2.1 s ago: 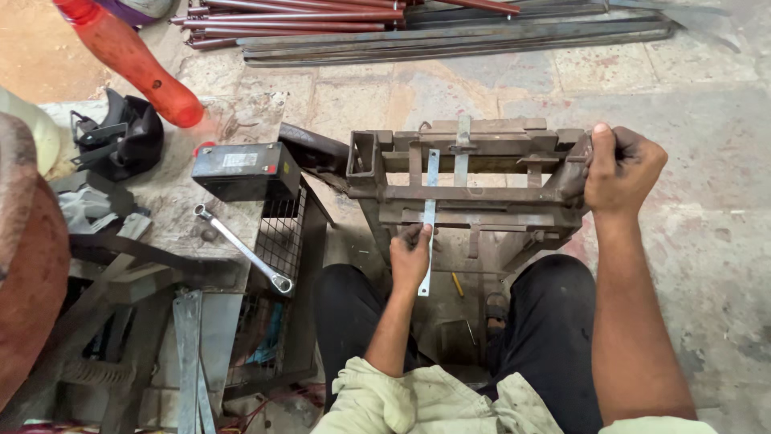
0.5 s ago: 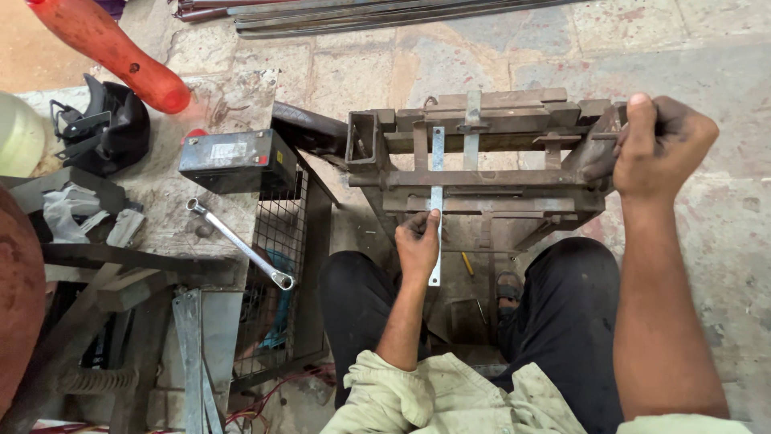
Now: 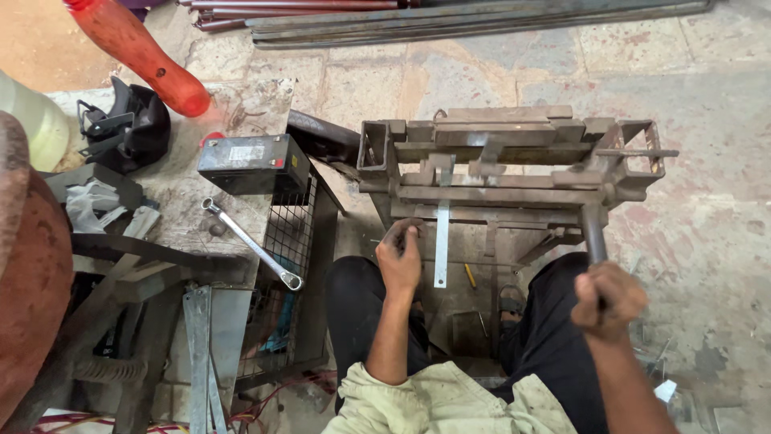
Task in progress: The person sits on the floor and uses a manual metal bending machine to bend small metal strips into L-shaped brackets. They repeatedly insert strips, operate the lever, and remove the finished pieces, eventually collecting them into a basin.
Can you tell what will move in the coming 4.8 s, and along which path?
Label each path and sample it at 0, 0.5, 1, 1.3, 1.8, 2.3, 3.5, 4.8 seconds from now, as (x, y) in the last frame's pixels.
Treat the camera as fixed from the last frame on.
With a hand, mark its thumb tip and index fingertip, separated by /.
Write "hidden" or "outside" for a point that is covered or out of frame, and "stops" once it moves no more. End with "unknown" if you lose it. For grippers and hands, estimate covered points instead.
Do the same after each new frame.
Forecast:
bending machine lever: (595, 239) (599, 168) (598, 170) (596, 170) (596, 168) (597, 171) (602, 180) (612, 165)
metal strip with end holes: (442, 224) (450, 236) (442, 276) (437, 257) (436, 236) (442, 203) (440, 202) (527, 281)
left hand: (412, 226)/(418, 221) (460, 257)/(459, 245) (450, 287)/(448, 268) (438, 268)/(438, 280) (438, 253)/(442, 266) (442, 217)/(441, 232) (439, 216)/(439, 231) (478, 338)/(472, 313)
right hand: (585, 274)/(586, 288) (641, 108)/(636, 150) (641, 108)/(632, 149) (642, 105)/(633, 149) (643, 105)/(628, 148) (642, 113)/(630, 153) (644, 133)/(628, 170) (536, 333)/(543, 314)

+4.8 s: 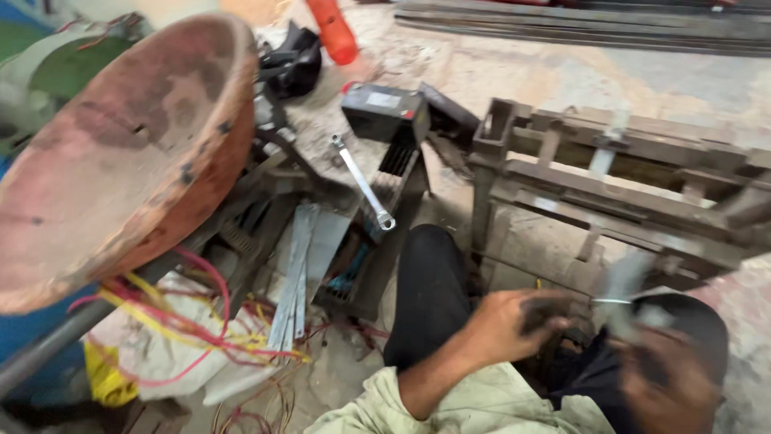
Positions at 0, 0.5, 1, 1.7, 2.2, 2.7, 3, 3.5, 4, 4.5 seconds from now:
bending machine lever: (747, 205) (747, 205) (747, 205) (747, 205) (759, 211) (731, 209) (731, 204) (730, 201) (735, 201) (739, 228)
metal strip with end holes: (619, 295) outside outside hidden hidden hidden hidden hidden hidden hidden
metal strip with end holes: hidden hidden hidden (314, 240) (512, 258) (536, 220) (547, 206) stops
left hand: (554, 316)/(555, 293) (302, 274)/(286, 282) (290, 265)/(277, 272) (306, 271)/(299, 273) (503, 262)/(504, 252) (532, 227)/(529, 228) (544, 213)/(547, 220) stops
right hand: (612, 346)/(627, 329) outside outside outside outside outside outside outside outside (766, 200)/(759, 233)

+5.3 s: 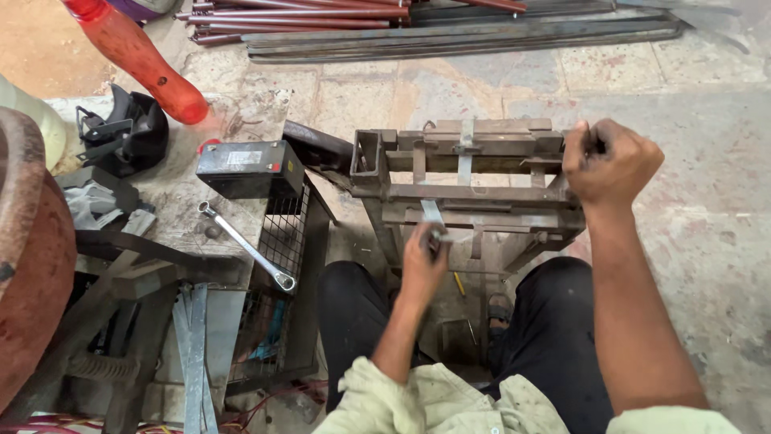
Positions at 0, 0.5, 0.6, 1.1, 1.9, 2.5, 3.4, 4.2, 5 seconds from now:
metal strip with end holes: (437, 229) (430, 269) (430, 279) (424, 264) (426, 247) (433, 211) (433, 206) stops
left hand: (447, 240)/(441, 229) (438, 278)/(435, 267) (433, 275)/(441, 273) (426, 279)/(424, 288) (425, 261)/(425, 274) (428, 222)/(429, 230) (427, 220)/(431, 229) (428, 220)/(432, 230) (436, 226)/(429, 216)
right hand: (585, 125)/(590, 153) (585, 127)/(593, 154) (585, 127)/(592, 155) (586, 128)/(592, 156) (586, 125)/(589, 153) (584, 127)/(589, 156) (587, 135)/(589, 159) (588, 139)/(590, 163) (587, 145)/(595, 164)

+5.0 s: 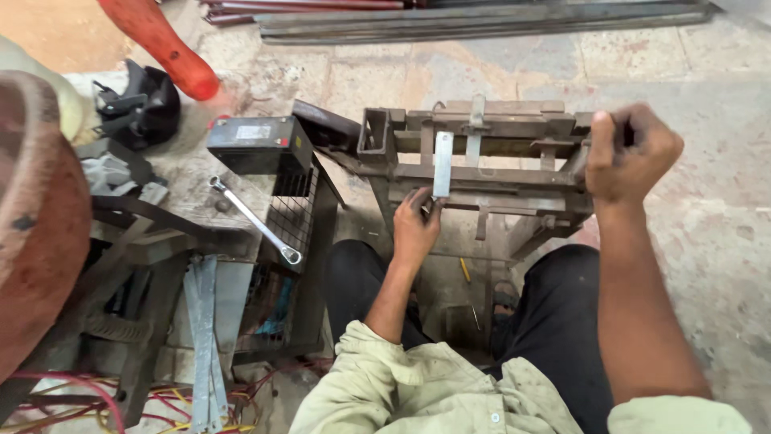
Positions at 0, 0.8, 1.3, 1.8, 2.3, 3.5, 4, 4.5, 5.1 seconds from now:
bending machine lever: (578, 165) (596, 152) (596, 152) (596, 152) (596, 152) (593, 156) (599, 181) (601, 179) (587, 158)
metal strip with end holes: (441, 181) (580, 334) (650, 411) hidden hidden hidden hidden hidden hidden
metal strip with end holes: hidden hidden hidden (234, 292) (429, 258) (437, 190) (437, 187) (439, 184) (456, 261)
left hand: (442, 203)/(435, 192) (329, 303)/(324, 288) unknown

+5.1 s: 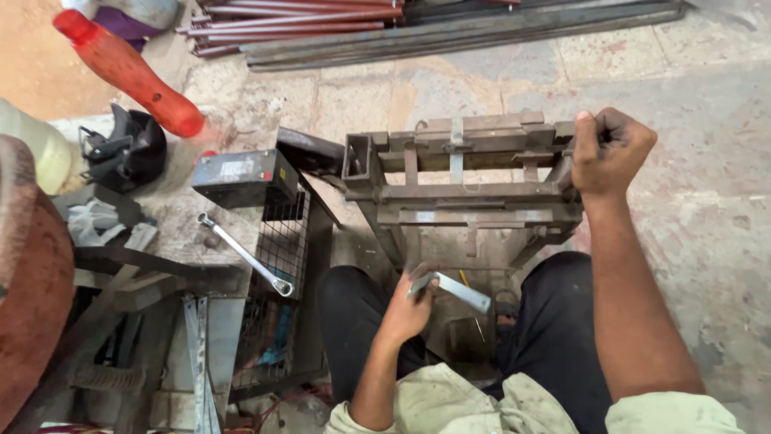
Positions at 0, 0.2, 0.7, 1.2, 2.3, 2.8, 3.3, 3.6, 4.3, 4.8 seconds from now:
bending machine lever: (566, 171) (567, 173) (566, 171) (565, 168) (564, 172) (565, 177) (563, 222) (564, 175) (580, 178) (580, 178)
metal strip with end holes: (443, 283) (431, 261) (423, 258) (422, 218) (425, 201) (425, 202) (423, 199) (428, 199) (579, 292) (661, 397)
left hand: (435, 281)/(434, 266) (438, 280)/(437, 276) (424, 270)/(427, 277) (422, 232)/(425, 243) (424, 213)/(425, 232) (424, 212)/(426, 232) (400, 229)/(407, 228) (430, 221)/(422, 213) (396, 323)/(388, 302) (223, 385)/(199, 400)
right hand: (586, 113)/(593, 148) (586, 112)/(595, 145) (586, 112)/(596, 147) (589, 115)/(593, 151) (592, 123)/(596, 164) (592, 132)/(591, 167) (569, 240)/(569, 258) (588, 120)/(585, 148) (553, 333)/(562, 321) (640, 410)/(653, 413)

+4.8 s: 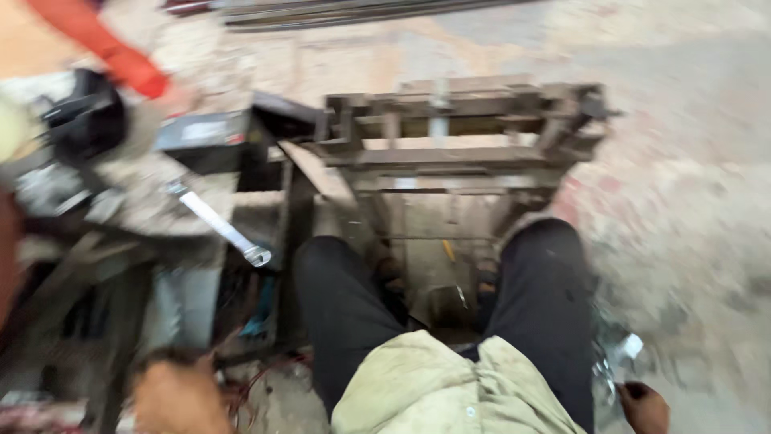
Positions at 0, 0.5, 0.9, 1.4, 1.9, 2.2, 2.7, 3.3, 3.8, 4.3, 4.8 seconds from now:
bending machine lever: (572, 127) (572, 127) (572, 127) (541, 137) (533, 134) (531, 133) (525, 131) (526, 129) (525, 129) (530, 199) (523, 134)
narrow metal strip with end holes: hidden (294, 252) (405, 254) (406, 240) (401, 226) (397, 198) (398, 187) (400, 182) (399, 182) (399, 199) (395, 167)
left hand: (197, 362)/(172, 377) (302, 273)/(299, 261) (404, 243)/(414, 239) (406, 236)/(410, 237) (401, 223)/(403, 226) (397, 201)/(396, 201) (399, 202)/(399, 195) (399, 200)/(400, 192) (399, 199)/(401, 191) (374, 203)/(386, 200) (406, 192)/(401, 175)
right hand: (607, 367)/(618, 370) (642, 312)/(667, 302) (600, 201)/(630, 179) (536, 59)/(545, 83) (542, 69)/(551, 95) (541, 72)/(549, 97) (549, 80)/(557, 109) (554, 81)/(556, 105) (555, 79)/(557, 108) (515, 221)/(525, 242) (547, 78)/(554, 109)

